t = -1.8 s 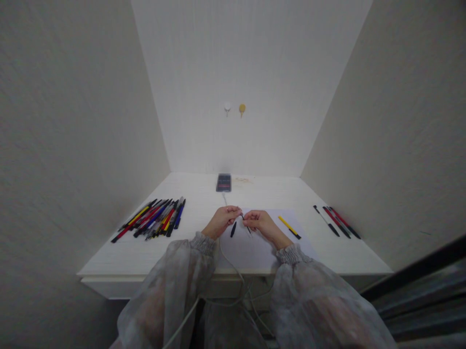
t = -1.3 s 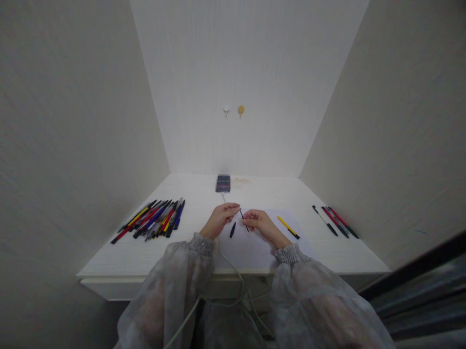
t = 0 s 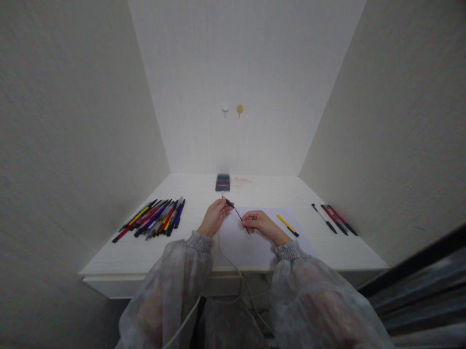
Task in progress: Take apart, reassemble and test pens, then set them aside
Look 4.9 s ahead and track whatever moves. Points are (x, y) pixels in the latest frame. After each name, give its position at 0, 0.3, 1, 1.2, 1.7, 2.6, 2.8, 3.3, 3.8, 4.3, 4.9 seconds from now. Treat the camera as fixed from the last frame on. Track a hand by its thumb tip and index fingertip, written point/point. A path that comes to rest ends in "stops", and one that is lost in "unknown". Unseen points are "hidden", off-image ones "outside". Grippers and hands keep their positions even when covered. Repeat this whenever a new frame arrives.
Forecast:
yellow pen barrel: (288, 226) (288, 226) (288, 226) (288, 226) (288, 226) (288, 226) (285, 223) (281, 217) (262, 217) (250, 213) (248, 212)
thin ink refill: (241, 219) (241, 219) (242, 216) (243, 215) (246, 212) (243, 207) (242, 206) (242, 207) (244, 208) hidden hidden
left hand: (226, 198)/(228, 202) (226, 198)/(228, 202) (228, 198)/(229, 202) (233, 202)/(234, 206) (235, 204)/(235, 206) (229, 201)/(227, 203) (228, 201)/(226, 203) (229, 201)/(227, 204) (230, 201)/(227, 204) stops
right hand: (243, 224)/(243, 225) (243, 223)/(243, 225) (244, 219)/(245, 220) (244, 217)/(245, 218) (250, 207)/(249, 213) (254, 206)/(253, 207) (273, 213)/(276, 214) (287, 220)/(287, 222) (265, 220)/(263, 221) (253, 216)/(251, 216) (251, 213)/(248, 213)

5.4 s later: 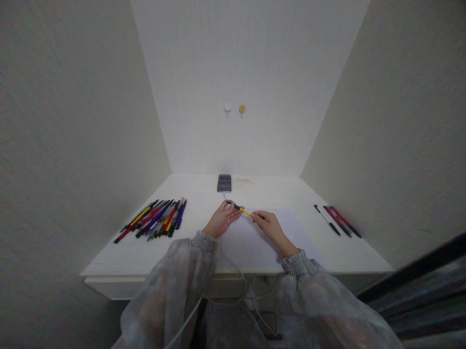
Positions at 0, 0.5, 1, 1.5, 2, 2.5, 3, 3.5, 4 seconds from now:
right hand: (252, 216)/(251, 221) (257, 211)/(257, 207) (255, 212)/(255, 212) (254, 213)/(256, 211) (255, 212)/(254, 217) (257, 211)/(256, 221) (258, 211)/(257, 205) (257, 210)/(256, 214) (259, 208)/(260, 217)

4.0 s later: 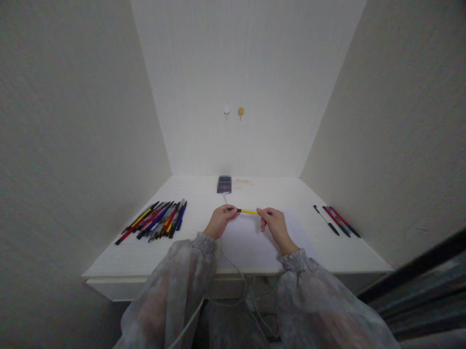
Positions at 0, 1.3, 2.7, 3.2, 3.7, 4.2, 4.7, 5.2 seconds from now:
yellow pen barrel: (252, 212) (284, 206) (280, 202) (279, 206) (273, 210) (271, 209) (273, 209) (282, 206)
black pen grip section: (237, 210) (267, 220) (261, 200) (259, 207) (258, 212) (257, 213) (257, 215) (265, 204)
left hand: (237, 210)/(235, 209) (238, 210)/(238, 213) (240, 224)/(236, 215) stops
right hand: (259, 209)/(260, 217) (294, 192)/(288, 199) (287, 192)/(274, 195) (263, 202)/(264, 206) (258, 208)/(259, 215) (257, 210)/(260, 215) (257, 210)/(260, 216) (270, 200)/(266, 203)

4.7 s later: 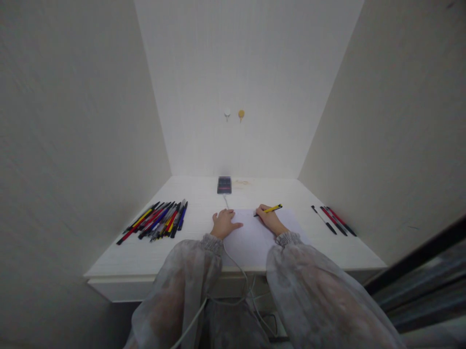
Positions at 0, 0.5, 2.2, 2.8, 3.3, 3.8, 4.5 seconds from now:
yellow pen barrel: (272, 208) (282, 206) (302, 209) (315, 213) (323, 212) (325, 215) (329, 218)
black pen grip section: (257, 214) (266, 204) (296, 204) (312, 207) (320, 207) stops
right hand: (257, 209)/(260, 215) (269, 200)/(265, 203) (306, 211)/(305, 211) (321, 216)/(321, 217) (329, 216)/(328, 217) (316, 208)/(317, 211) (253, 207)/(252, 212)

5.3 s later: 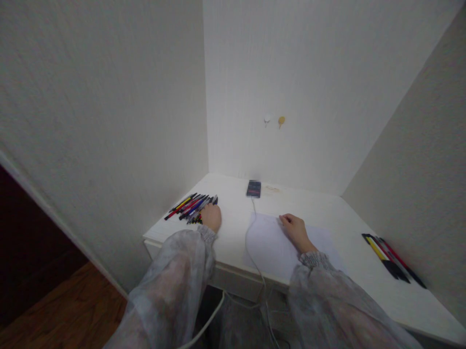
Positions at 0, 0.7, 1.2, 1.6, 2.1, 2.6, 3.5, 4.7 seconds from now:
blue pen barrel: (224, 207) (234, 202) (274, 214) (269, 215) (270, 214) (272, 211) (272, 213) (277, 215)
black pen grip section: (228, 196) (238, 192) (261, 201) (257, 208) stops
left hand: (215, 210)/(215, 211) (234, 208)/(233, 207) (273, 213)/(271, 216) (251, 202)/(256, 203) (254, 204)/(255, 207) (255, 204)/(254, 215) stops
right hand: (282, 216)/(280, 222) (281, 214)/(281, 220) (273, 219)/(269, 215) (275, 218)/(271, 222) (278, 215)/(277, 218) (281, 211)/(279, 210) (282, 211)/(281, 214) (283, 212)/(284, 213)

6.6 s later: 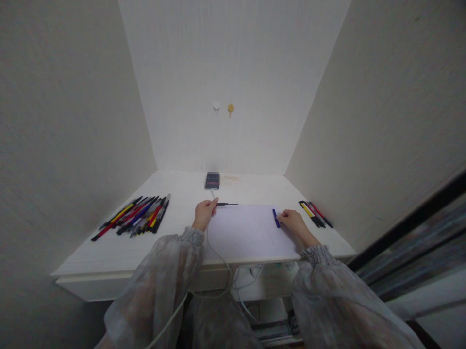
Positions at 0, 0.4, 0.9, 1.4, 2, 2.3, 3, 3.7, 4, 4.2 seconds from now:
black pen grip section: (222, 204) (223, 205) (224, 205) (229, 209) (228, 208) (230, 217) (229, 224) stops
thin ink refill: (232, 204) (234, 205) (235, 206) (240, 213) (256, 216) (257, 215) (256, 218) (252, 218) (266, 214) (268, 213)
left hand: (217, 199)/(217, 209) (219, 199)/(217, 209) (221, 200)/(219, 210) (226, 204)/(224, 211) (225, 204)/(223, 209) (229, 211)/(230, 212) (236, 217)/(231, 215) (243, 211)/(242, 213) (241, 214)/(241, 214) (245, 221)/(246, 223)
right hand: (279, 218)/(281, 221) (275, 219)/(277, 219) (276, 215)/(277, 218) (244, 213)/(244, 218) (266, 220)/(264, 223) (267, 219)/(267, 224) (266, 223)/(265, 228) (264, 224)/(262, 228) (276, 220)/(273, 224) (276, 218)/(273, 222)

